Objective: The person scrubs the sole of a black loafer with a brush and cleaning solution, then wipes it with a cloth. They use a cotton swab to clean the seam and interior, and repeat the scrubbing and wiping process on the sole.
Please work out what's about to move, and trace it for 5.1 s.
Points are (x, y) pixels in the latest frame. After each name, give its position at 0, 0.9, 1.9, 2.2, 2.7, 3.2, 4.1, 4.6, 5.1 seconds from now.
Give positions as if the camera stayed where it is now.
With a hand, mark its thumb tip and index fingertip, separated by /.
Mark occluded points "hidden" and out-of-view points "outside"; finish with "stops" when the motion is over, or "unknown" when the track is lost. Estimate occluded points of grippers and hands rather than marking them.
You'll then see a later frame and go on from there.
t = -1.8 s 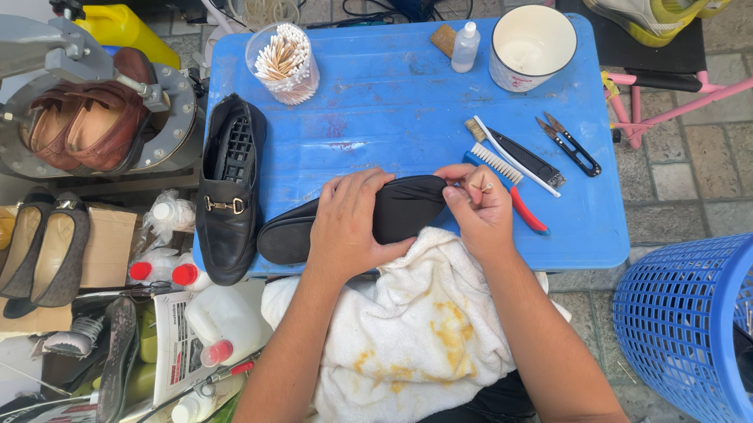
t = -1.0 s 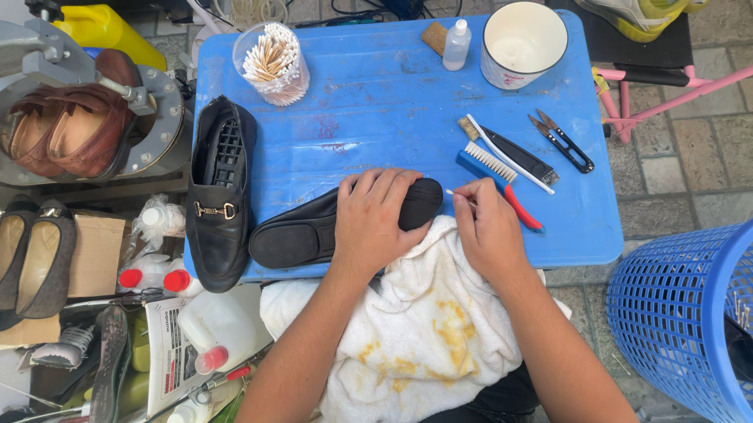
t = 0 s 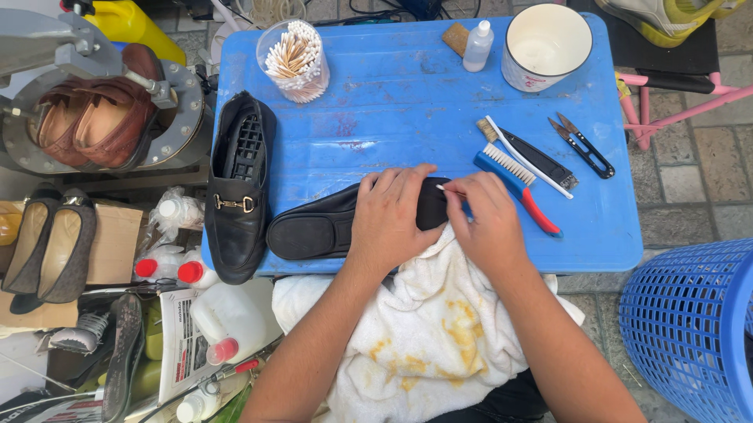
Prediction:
black leather loafer with gold buckle: (355, 220) (375, 183) (392, 169) (395, 171) (396, 171) (389, 143) (417, 138) (362, 153) (411, 173)
cotton swab: (452, 192) hidden (485, 180) stops
left hand: (444, 220)/(433, 169) (343, 190)/(328, 191) (388, 204)/(366, 201) (391, 206)/(368, 205) (391, 208)/(368, 203) (396, 203)/(386, 185) (424, 263)/(408, 233) (437, 237)/(398, 228) (407, 209)/(379, 163)
right hand: (449, 195)/(452, 189) (431, 202)/(432, 187) (409, 201)/(413, 182) (410, 206)/(414, 182) (407, 213)/(411, 181) (401, 216)/(413, 146) (437, 200)/(421, 149) (389, 242)/(413, 188) (468, 193)/(463, 166)

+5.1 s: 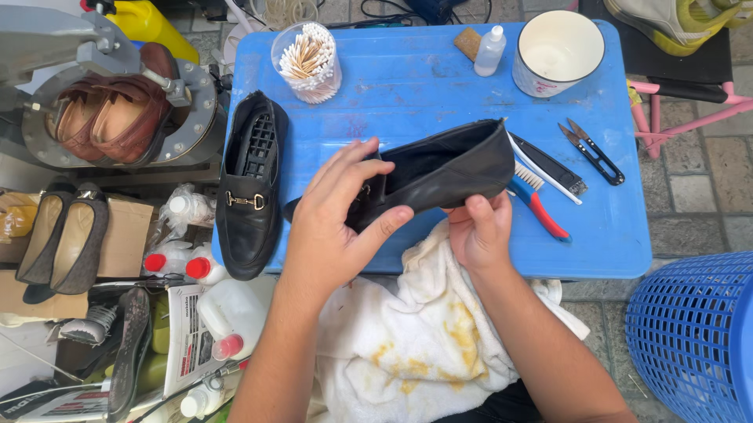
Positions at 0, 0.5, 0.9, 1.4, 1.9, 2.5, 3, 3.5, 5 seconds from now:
black leather loafer with gold buckle: (418, 176) (417, 172) (414, 167) (413, 160) (416, 152) (415, 149) (407, 146) (400, 150) (396, 156)
left hand: (414, 212)/(387, 166) (415, 199)/(407, 185) (417, 190)/(412, 178) (402, 219)/(397, 169) (404, 203)/(394, 178) (402, 202)/(392, 176) (396, 213)/(361, 153) (403, 204)/(366, 173) (398, 221)/(383, 185)
right hand: (474, 198)/(470, 170) (457, 184)/(460, 157) (427, 198)/(457, 145) (418, 202)/(442, 149) (405, 216)/(435, 144) (406, 223)/(435, 142) (400, 231)/(439, 139) (409, 228)/(431, 142) (413, 221)/(428, 146)

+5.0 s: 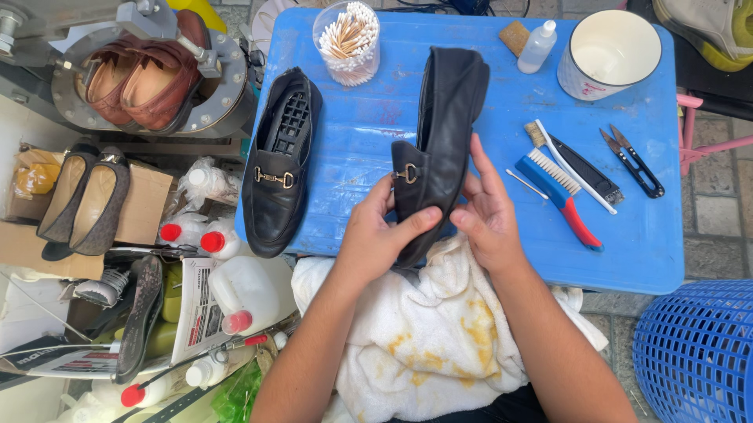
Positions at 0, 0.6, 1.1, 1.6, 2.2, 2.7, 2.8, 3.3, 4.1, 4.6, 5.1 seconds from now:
black leather loafer with gold buckle: (440, 147) (463, 185) (437, 176) (435, 182) (431, 184) (418, 188) (411, 189) (405, 203) (416, 202) (417, 199) (411, 201)
cotton swab: hidden hidden hidden hidden hidden hidden hidden hidden hidden (585, 68) (578, 149)
left hand: (436, 213)/(422, 175) (385, 215)/(425, 204) (366, 200)/(363, 162) (376, 200)/(366, 170) (446, 209)/(438, 173) (428, 208)/(425, 156) (428, 211)/(426, 157) (434, 227)/(436, 175) (442, 220)/(441, 172) (446, 217)/(436, 170) (440, 188)/(433, 176)
right hand: (452, 215)/(472, 139) (486, 197)/(498, 151) (491, 187)/(497, 160) (509, 182)/(498, 160) (488, 195)/(478, 163) (528, 205)/(533, 188) (531, 192)/(532, 178) (355, 53)/(347, 42) (336, 42)/(350, 25) (621, 65)/(643, 67) (598, 163)/(617, 160)

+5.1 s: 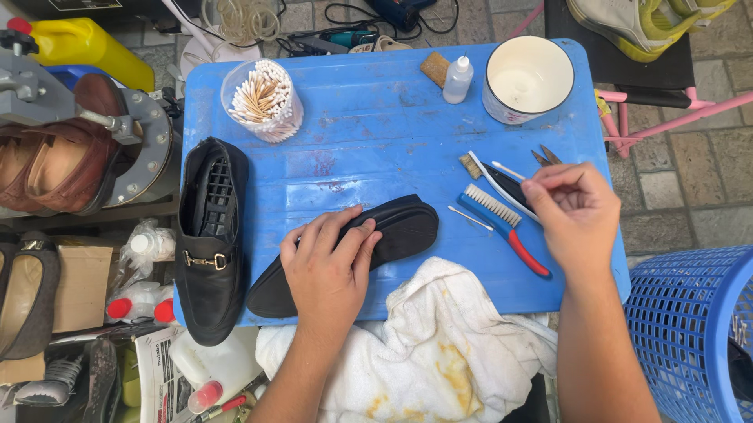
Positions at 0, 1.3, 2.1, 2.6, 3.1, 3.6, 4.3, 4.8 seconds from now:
black leather loafer with gold buckle: (351, 253) (307, 190) (354, 237) (359, 232) (367, 209) (368, 202) stops
blue scrub brush with red handle: (505, 227) (582, 147) (549, 65) (570, 64) (436, 211) (373, 276) (367, 256) (344, 268)
left hand: (378, 235)/(369, 223) (315, 155)/(246, 94) (337, 290)/(242, 256) (332, 282)/(286, 242) (362, 270)/(322, 229) (362, 270)/(316, 234) stops
right hand: (530, 186)/(546, 182) (578, 162)/(600, 138) (554, 91)/(566, 59) (582, 90)/(598, 51) (453, 222)/(461, 182) (395, 274)/(400, 241) (386, 256)/(391, 229) (374, 265)/(377, 238)

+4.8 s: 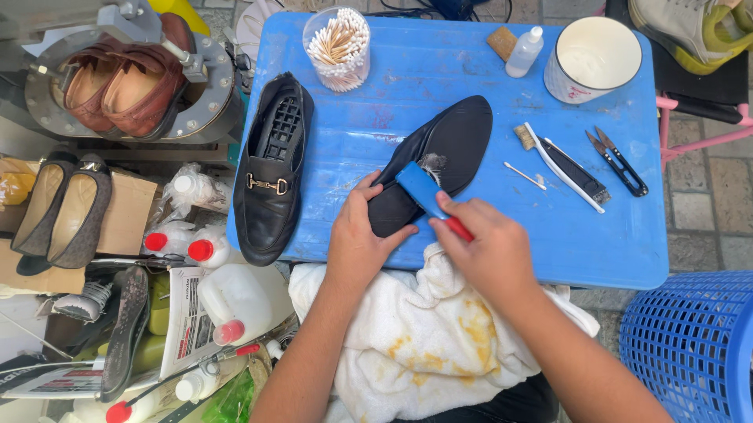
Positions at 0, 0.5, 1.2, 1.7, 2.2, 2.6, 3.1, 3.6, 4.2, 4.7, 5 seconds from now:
blue scrub brush with red handle: (433, 201) (460, 205) (444, 222) (425, 190) (420, 178) (433, 203) (457, 195) (458, 202) (456, 187) (429, 203) (428, 201)
right hand: (436, 222)/(442, 197) (453, 229)/(465, 205) (449, 238)/(459, 215) (426, 215)/(433, 190) (420, 203)/(429, 180) (435, 232)/(442, 208) (457, 222)/(464, 199) (456, 226)/(464, 203) (451, 215)/(458, 189) (433, 228)/(438, 202) (431, 226)/(437, 203)

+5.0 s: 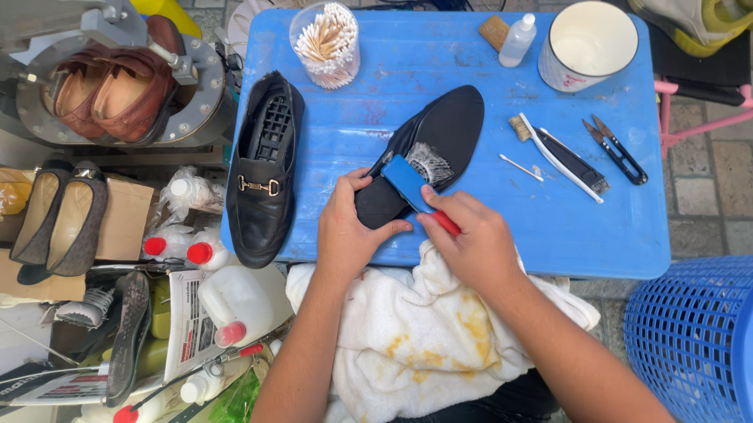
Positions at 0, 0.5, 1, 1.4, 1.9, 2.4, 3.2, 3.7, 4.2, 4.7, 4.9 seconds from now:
blue scrub brush with red handle: (420, 193) (453, 170) (447, 168) (442, 184) (422, 194) (463, 200) (552, 129) (537, 149) stops
cotton swab: (521, 167) (521, 167) (521, 167) (521, 167) (521, 167) (521, 167) (521, 167) (515, 167) (535, 99) hidden hidden
left hand: (413, 226)/(365, 181) (411, 226)/(363, 183) (413, 227)/(370, 183) (414, 230)/(370, 183) (414, 223)/(367, 179) (411, 218)/(366, 179) (410, 212)/(360, 177) (414, 214)/(366, 178) (414, 182)/(351, 121) (346, 44)/(347, 23) (346, 37)/(343, 23)
right hand: (423, 217)/(429, 194) (451, 201)/(452, 175) (454, 198)/(455, 170) (455, 208)/(452, 178) (431, 223)/(434, 194) (458, 225)/(467, 202) (547, 162)/(551, 154) (523, 177)/(531, 169) (556, 111)/(567, 105) (472, 156)/(477, 147) (479, 148)/(480, 141)

